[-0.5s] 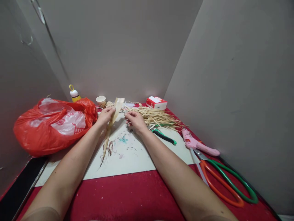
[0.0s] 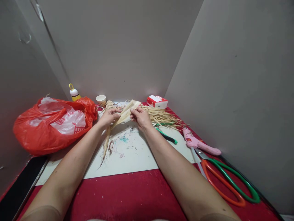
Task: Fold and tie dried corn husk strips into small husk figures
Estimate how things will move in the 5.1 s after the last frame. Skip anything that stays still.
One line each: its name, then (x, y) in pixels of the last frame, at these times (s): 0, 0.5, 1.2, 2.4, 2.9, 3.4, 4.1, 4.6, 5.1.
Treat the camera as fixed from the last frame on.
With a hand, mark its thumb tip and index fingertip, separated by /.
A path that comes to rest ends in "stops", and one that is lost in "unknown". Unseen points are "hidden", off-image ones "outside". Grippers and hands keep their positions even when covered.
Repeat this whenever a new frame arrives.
wide pale corn husk: (126, 114) (121, 121) (122, 120) (122, 127) (122, 123) (121, 121) (123, 119) (110, 112) (123, 121)
left hand: (122, 117)/(122, 114) (126, 115)/(124, 112) (123, 115)/(120, 115) (123, 119)/(123, 118) (125, 114)/(122, 114) (125, 117)/(124, 117) (125, 111)/(122, 112) (110, 107)/(108, 107) (125, 115)/(122, 113)
right hand: (129, 109)/(133, 112) (122, 115)/(127, 115) (126, 113)/(128, 115) (125, 119)/(126, 121) (125, 114)/(127, 116) (123, 119)/(125, 121) (128, 118)/(128, 120) (204, 82)/(201, 81) (147, 103)/(145, 102)

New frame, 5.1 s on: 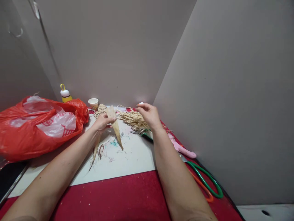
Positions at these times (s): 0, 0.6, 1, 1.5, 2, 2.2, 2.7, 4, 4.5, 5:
wide pale corn husk: (115, 125) (118, 128) (119, 127) (107, 114) (112, 122) (117, 124) (119, 127) (119, 124) (104, 113) (112, 122)
left hand: (117, 120)/(114, 117) (120, 123)/(120, 122) (121, 122)/(119, 121) (111, 113)/(109, 112) (112, 115)/(110, 114) (119, 121)/(117, 116) (120, 122)/(119, 120) (119, 119)/(118, 117) (108, 114)/(105, 112) (115, 118)/(111, 115)
right hand: (137, 109)/(136, 108) (120, 122)/(121, 123) (123, 122)/(124, 123) (144, 109)/(145, 107) (139, 113)/(139, 113) (123, 115)/(123, 118) (119, 121)/(121, 122) (118, 123)/(120, 124) (149, 101)/(149, 103) (145, 114)/(144, 112)

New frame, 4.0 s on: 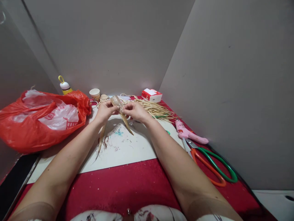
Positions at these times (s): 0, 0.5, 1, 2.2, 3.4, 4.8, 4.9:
wide pale corn husk: (122, 113) (105, 103) (115, 111) (123, 117) (119, 110) (122, 114) (122, 114)
left hand: (121, 108)/(120, 106) (110, 103)/(106, 101) (117, 107)/(113, 105) (124, 112)/(120, 112) (116, 105)/(112, 104) (123, 112)/(120, 114) (123, 113)/(120, 114)
right hand: (120, 112)/(123, 113) (154, 85)/(154, 87) (150, 101)/(149, 99) (122, 111)/(125, 111) (149, 101)/(149, 99) (122, 111)/(124, 112) (122, 112)/(124, 112)

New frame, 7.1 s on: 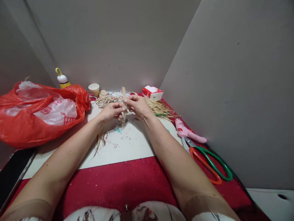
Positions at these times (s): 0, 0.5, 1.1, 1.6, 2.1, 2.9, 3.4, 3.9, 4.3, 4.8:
wide pale corn husk: (124, 106) (125, 106) (122, 110) (118, 112) (106, 112) (96, 109) (107, 127) (108, 126) hidden hidden
tapered tan corn husk: (100, 136) (100, 136) (100, 136) (100, 136) (100, 136) (103, 135) (112, 110) (115, 109) (120, 105) (118, 104)
left hand: (128, 110)/(124, 110) (128, 107)/(123, 108) (128, 105)/(123, 109) (125, 102)/(123, 110) (111, 96)/(111, 101) (95, 95)/(97, 97) (113, 105)/(113, 104) (116, 109)/(114, 110) (107, 117)/(107, 116) (116, 106)/(116, 108)
right hand: (123, 101)/(128, 102) (127, 95)/(132, 101) (128, 95)/(135, 103) (128, 95)/(129, 100) (183, 71)/(174, 71) (106, 125)/(106, 127) (116, 110)/(118, 112) (118, 108)/(120, 110) (123, 106)/(125, 107) (122, 105)/(124, 106)

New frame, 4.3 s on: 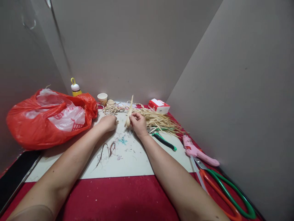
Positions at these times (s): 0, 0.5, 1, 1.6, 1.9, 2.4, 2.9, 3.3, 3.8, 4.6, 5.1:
tapered tan corn husk: (129, 117) (128, 116) (127, 117) (130, 124) (119, 108) (124, 119) (125, 120) (126, 122) (125, 121) (124, 120) (123, 122)
left hand: (113, 126)/(113, 125) (124, 116)/(123, 118) (125, 116)/(122, 120) (124, 120)/(130, 117) (119, 110)/(119, 114) (128, 120)/(122, 122) (125, 116)/(123, 119) (126, 119)/(127, 121) (125, 119)/(127, 120) (124, 116)/(122, 114) (125, 116)/(124, 114)

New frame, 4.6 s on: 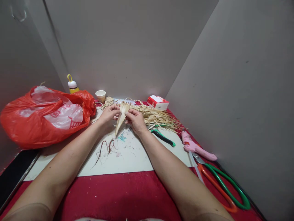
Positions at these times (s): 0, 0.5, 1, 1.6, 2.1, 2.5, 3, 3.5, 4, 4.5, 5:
tapered tan corn husk: (122, 117) (121, 120) (121, 120) (120, 120) (120, 120) (120, 119) (121, 119) (121, 120) (121, 120) (113, 112) (118, 118)
left hand: (122, 113)/(120, 111) (123, 112)/(123, 111) (122, 113)/(123, 111) (123, 114)/(122, 113) (122, 116)/(123, 115) (122, 117)/(122, 117) (123, 116)/(121, 116) (124, 116)/(122, 116) (124, 114)/(122, 114) (112, 107)/(110, 106) (121, 112)/(117, 111)
right hand: (125, 113)/(127, 114) (124, 113)/(126, 113) (121, 116)/(125, 112) (123, 114)/(124, 116) (122, 116)/(124, 117) (122, 117)/(124, 118) (124, 115)/(125, 116) (124, 115)/(126, 116) (123, 115)/(125, 116) (141, 98)/(142, 99) (158, 106)/(157, 104)

